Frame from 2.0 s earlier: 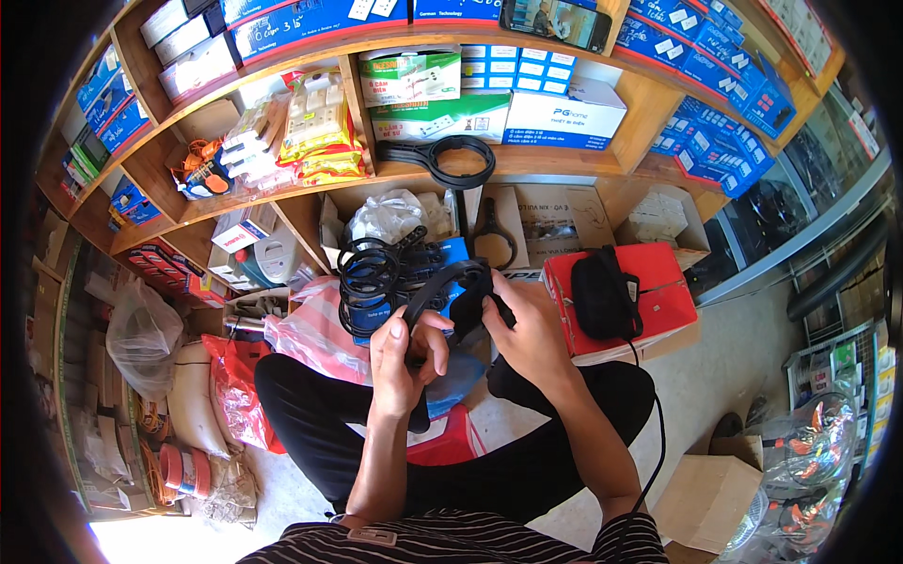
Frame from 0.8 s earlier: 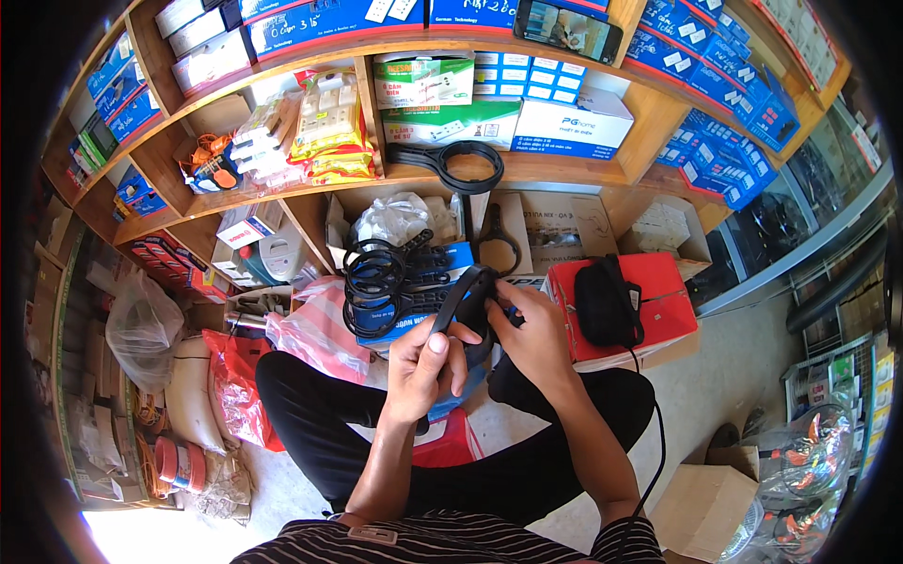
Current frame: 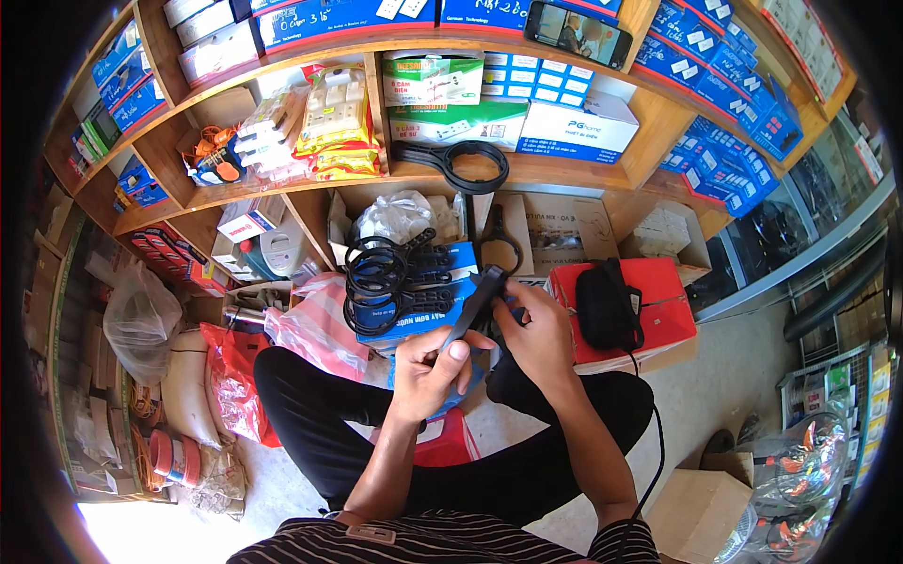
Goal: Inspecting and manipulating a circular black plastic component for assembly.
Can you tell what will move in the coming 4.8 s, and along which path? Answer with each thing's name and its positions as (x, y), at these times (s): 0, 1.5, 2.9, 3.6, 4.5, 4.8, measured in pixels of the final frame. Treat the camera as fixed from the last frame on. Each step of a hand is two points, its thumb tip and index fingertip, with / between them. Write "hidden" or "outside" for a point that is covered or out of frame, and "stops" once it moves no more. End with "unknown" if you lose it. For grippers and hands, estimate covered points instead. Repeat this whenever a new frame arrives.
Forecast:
black plastic ring wrench: (476, 306) (468, 297) (439, 297) (450, 308) (447, 365) (445, 386)
black cloth: (494, 307) (484, 304) (493, 290) (504, 322) (484, 360) (481, 338)
left hand: (464, 343)/(487, 347) (439, 327)/(470, 342) (351, 298)/(381, 312) (377, 288)/(390, 293) (494, 394)/(479, 340) (493, 365)/(468, 333)
right hand: (499, 304)/(504, 281) (502, 303)/(505, 287) (505, 307)/(510, 279) (488, 344)/(513, 308) (494, 378)/(499, 351) (491, 352)/(484, 286)

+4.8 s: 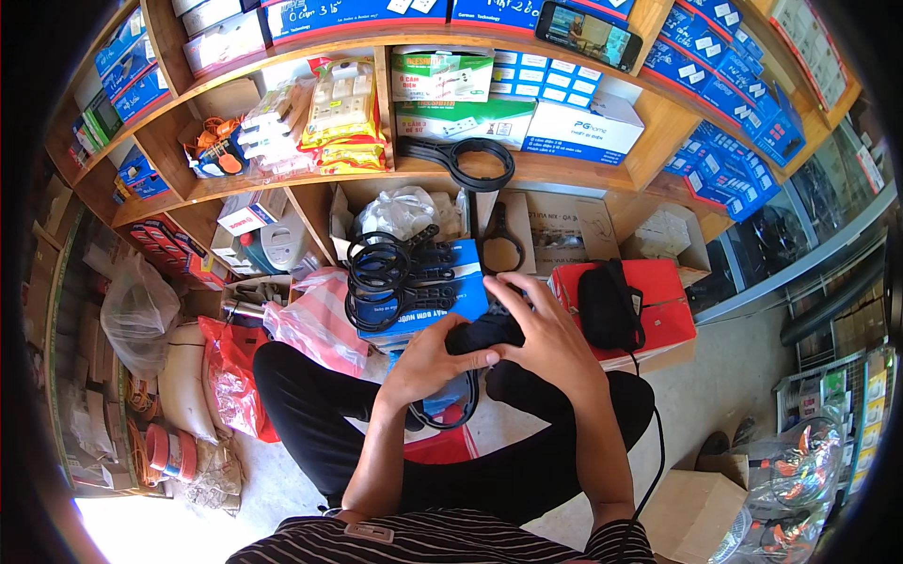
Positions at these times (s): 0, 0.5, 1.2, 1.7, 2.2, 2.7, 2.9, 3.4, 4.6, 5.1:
black plastic ring wrench: (449, 384) (454, 383) (459, 393) (448, 335) (446, 342) (433, 356) (425, 362) (413, 362) (473, 352) (450, 438)
black cloth: (485, 336) (484, 339) (484, 347) (446, 284) (427, 287) (426, 307) (419, 309) (386, 315) (454, 288) (484, 401)
left hand: (498, 363)/(471, 331) (495, 359)/(475, 340) (484, 346)/(491, 346) (423, 289)/(431, 287) (437, 308)/(439, 284) (402, 302)/(423, 288) (375, 297)/(406, 285) (370, 304)/(377, 308) (464, 365)/(421, 293) (466, 433)/(433, 423)
right hand: (495, 350)/(491, 284) (489, 359)/(478, 277) (470, 401)/(469, 279) (478, 344)/(499, 281) (481, 326)/(486, 333) (472, 341)/(479, 342) (468, 347)/(472, 346) (456, 365)/(460, 348) (451, 308)/(456, 266) (513, 414)/(485, 363)

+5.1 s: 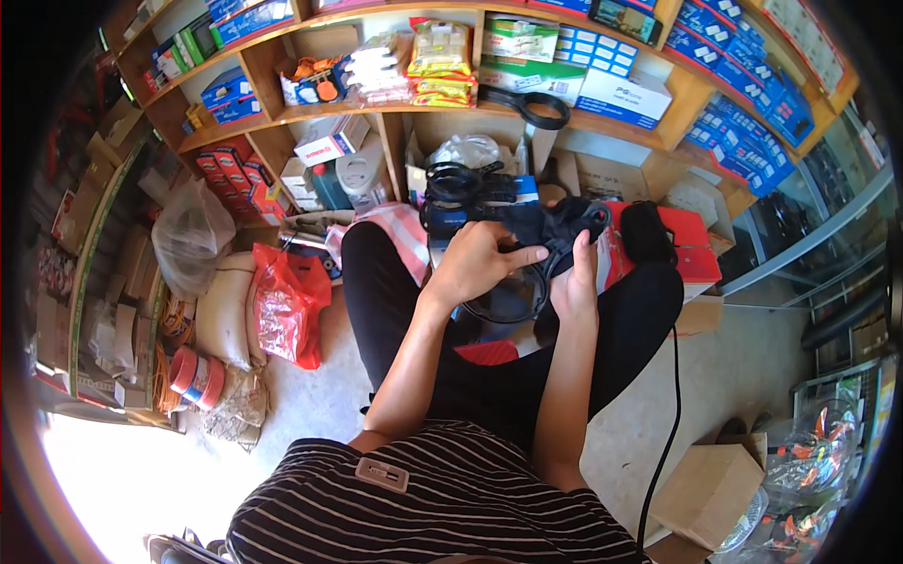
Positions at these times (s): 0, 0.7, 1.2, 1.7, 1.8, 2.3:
black plastic ring wrench: (528, 268) (511, 249) (554, 241) (532, 255) (533, 251) (491, 227)
black cloth: (559, 228) (520, 221) (576, 216) (561, 236) (561, 225) (509, 202)
left hand: (543, 258)/(511, 264) (482, 256)/(478, 224) (474, 219)/(488, 251) (472, 247)/(480, 289) (470, 242)/(479, 284) (434, 220)/(440, 264)
right hand: (583, 231)/(559, 203) (525, 215)/(525, 205) (595, 224)/(579, 210) (576, 221)/(557, 229) (577, 213)/(559, 221) (527, 184)/(510, 191)

